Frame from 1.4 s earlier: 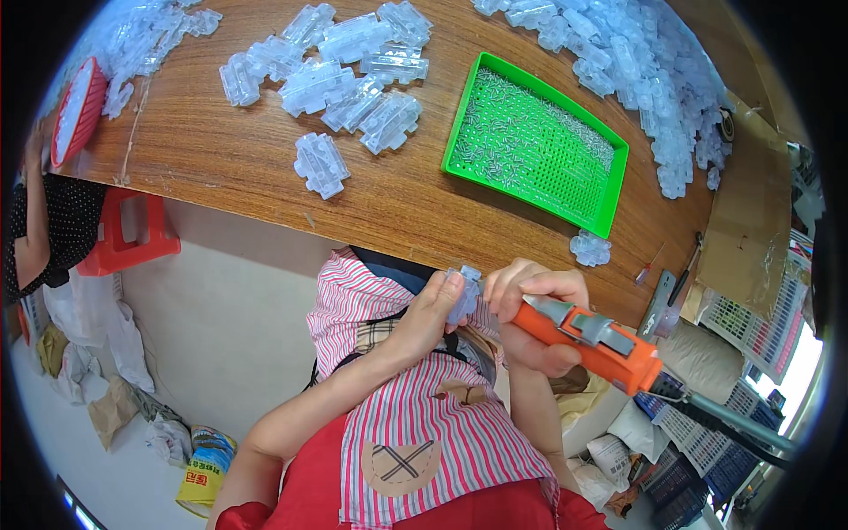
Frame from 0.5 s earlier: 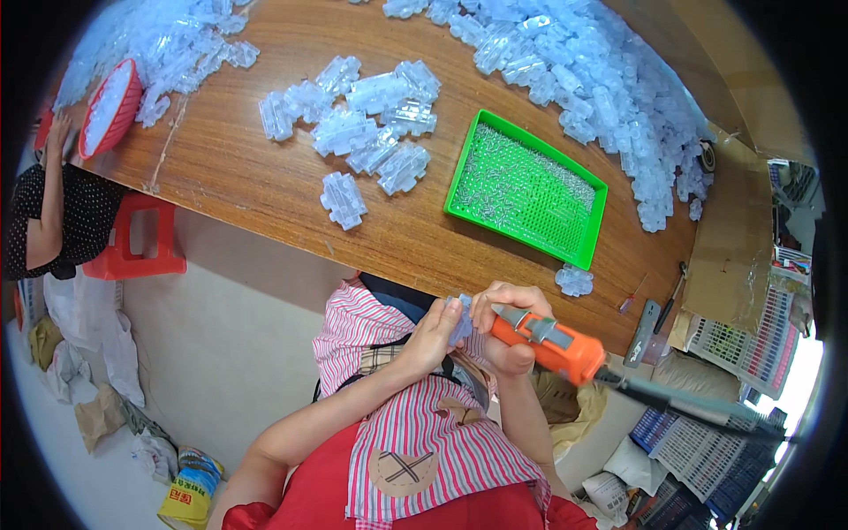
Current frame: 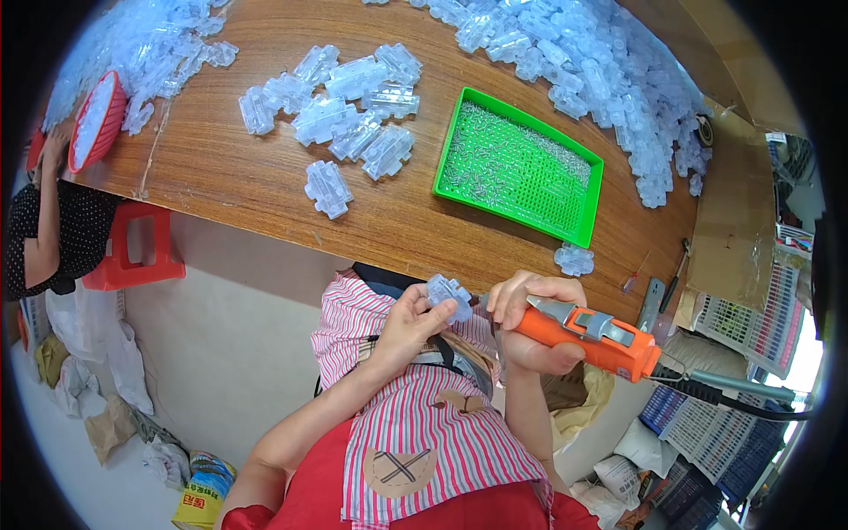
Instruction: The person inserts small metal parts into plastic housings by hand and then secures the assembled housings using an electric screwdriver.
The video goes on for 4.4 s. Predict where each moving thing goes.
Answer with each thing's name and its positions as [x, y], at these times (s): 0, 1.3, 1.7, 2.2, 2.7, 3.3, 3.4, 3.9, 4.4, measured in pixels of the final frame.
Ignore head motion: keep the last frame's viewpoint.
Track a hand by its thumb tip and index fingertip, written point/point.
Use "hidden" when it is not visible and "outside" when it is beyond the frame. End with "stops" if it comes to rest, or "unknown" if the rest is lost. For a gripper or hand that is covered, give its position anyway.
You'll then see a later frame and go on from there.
orange electric screwdriver: [590, 337] [601, 328] [572, 317] [556, 318] [667, 283] [665, 299] [661, 302] [634, 291] [577, 312]
clear plastic housing: [449, 297] [443, 292] [446, 291] [449, 292] [425, 236] [431, 230] stops
clear plastic housing: [574, 260] [574, 260] [574, 260] [574, 260] [574, 260] [575, 273] [575, 280] [449, 306] [452, 298]
left hand: [447, 298]/[445, 291] [443, 299]/[426, 291] [447, 298]/[428, 288] [451, 302]/[432, 293] [424, 247]/[401, 222] [558, 271]/[573, 250] [559, 276]/[575, 257] [468, 312]/[452, 290] [463, 306]/[461, 302]
right hand: [578, 371]/[532, 280] [595, 362]/[546, 273] [559, 342]/[517, 272] [519, 335]/[499, 270] [657, 269]/[642, 242] [653, 278]/[659, 269] [652, 283]/[655, 272] [628, 286]/[595, 250] [580, 341]/[533, 268]

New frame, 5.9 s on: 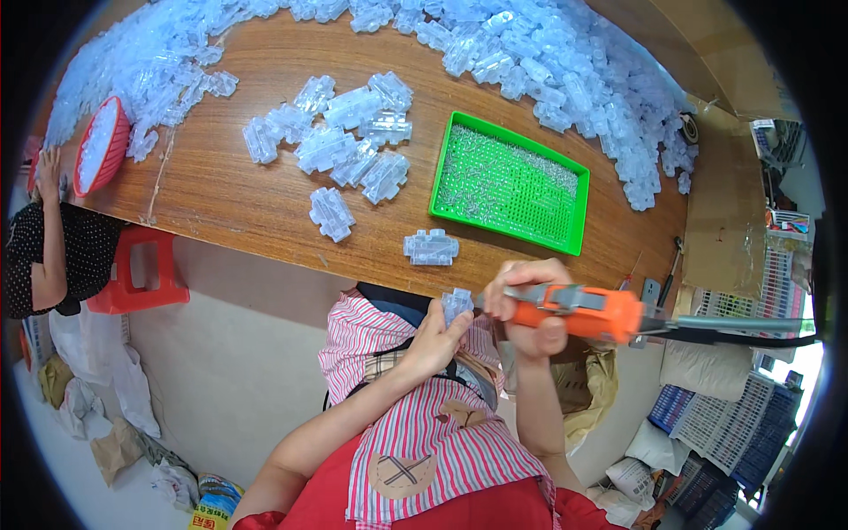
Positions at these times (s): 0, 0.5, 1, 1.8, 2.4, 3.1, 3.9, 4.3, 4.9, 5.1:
orange electric screwdriver: [576, 310] [599, 317] [564, 310] [583, 299] [561, 311] [553, 298] [641, 81] stops
clear plastic housing: [457, 306] [451, 306] [452, 307] [452, 306] [448, 304] [451, 301] [481, 293] [549, 298] [538, 302] [534, 305]
left hand: [466, 309]/[459, 310] [451, 312]/[446, 302] [458, 310]/[447, 306] [458, 314]/[444, 307] [450, 311]/[423, 298] [453, 308]/[425, 301] [449, 281]/[489, 275] [496, 288]/[499, 281] [497, 307]/[504, 261] [507, 313]/[506, 269]
right hand: [555, 328]/[507, 271] [589, 329]/[540, 274] [548, 326]/[499, 271] [569, 318]/[515, 260] [548, 322]/[507, 277] [535, 309]/[503, 265] [535, 306]/[575, 258] [562, 310]/[553, 270] [542, 316]/[534, 286] [539, 312]/[531, 289]

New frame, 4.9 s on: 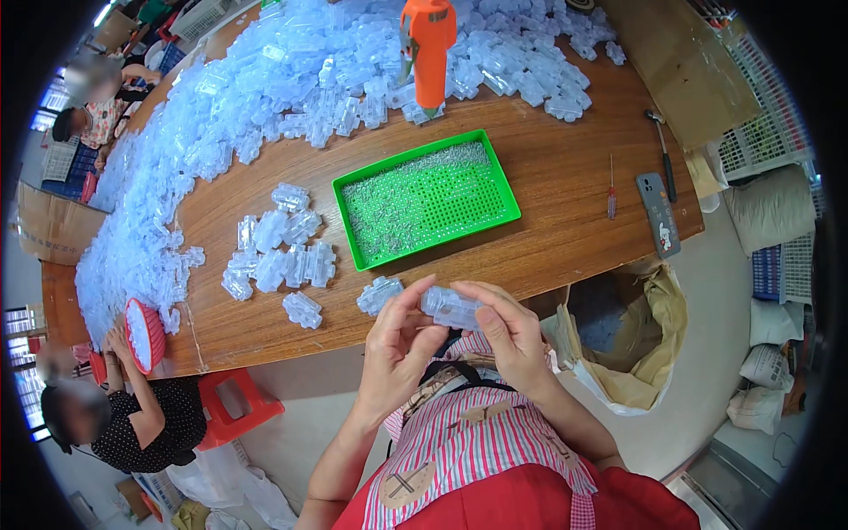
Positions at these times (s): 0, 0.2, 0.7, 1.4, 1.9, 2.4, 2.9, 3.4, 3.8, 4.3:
clear plastic housing: [379, 294] [379, 294] [386, 296] [597, 324] hidden hidden hidden hidden hidden hidden
clear plastic housing: [302, 310] [302, 310] [302, 310] [302, 310] [302, 310] [342, 320] [391, 292] [367, 285] stops
clear plastic housing: [319, 264] [319, 264] [319, 264] [319, 264] [319, 264] [319, 264] [319, 264] [326, 272] [450, 280] [438, 266]
left hand: [436, 325]/[424, 282] [449, 325]/[434, 285] [389, 315]/[364, 288] [461, 343]/[455, 309] [326, 335]/[280, 319] [374, 330]/[323, 311] [370, 301]/[328, 276] [345, 289]/[314, 270] [349, 296]/[318, 262] [295, 289]/[296, 248]
right hand: [478, 313]/[462, 288] [478, 309]/[466, 290] [627, 323]/[630, 317] [587, 331]/[616, 319] unknown

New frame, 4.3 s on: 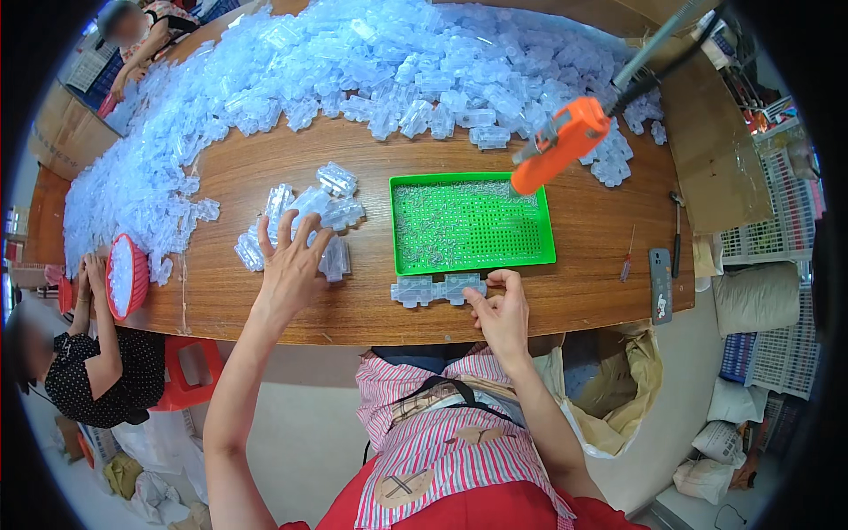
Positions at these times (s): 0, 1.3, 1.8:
clear plastic housing: hidden [439, 300] [511, 286]
clear plastic housing: [335, 258] [335, 258] [347, 274]
left hand: [312, 275]/[328, 233] [425, 319]/[444, 299] [363, 306]/[335, 242]
right hand: [466, 292]/[488, 276] [463, 315]/[458, 280] [523, 290]/[530, 278]

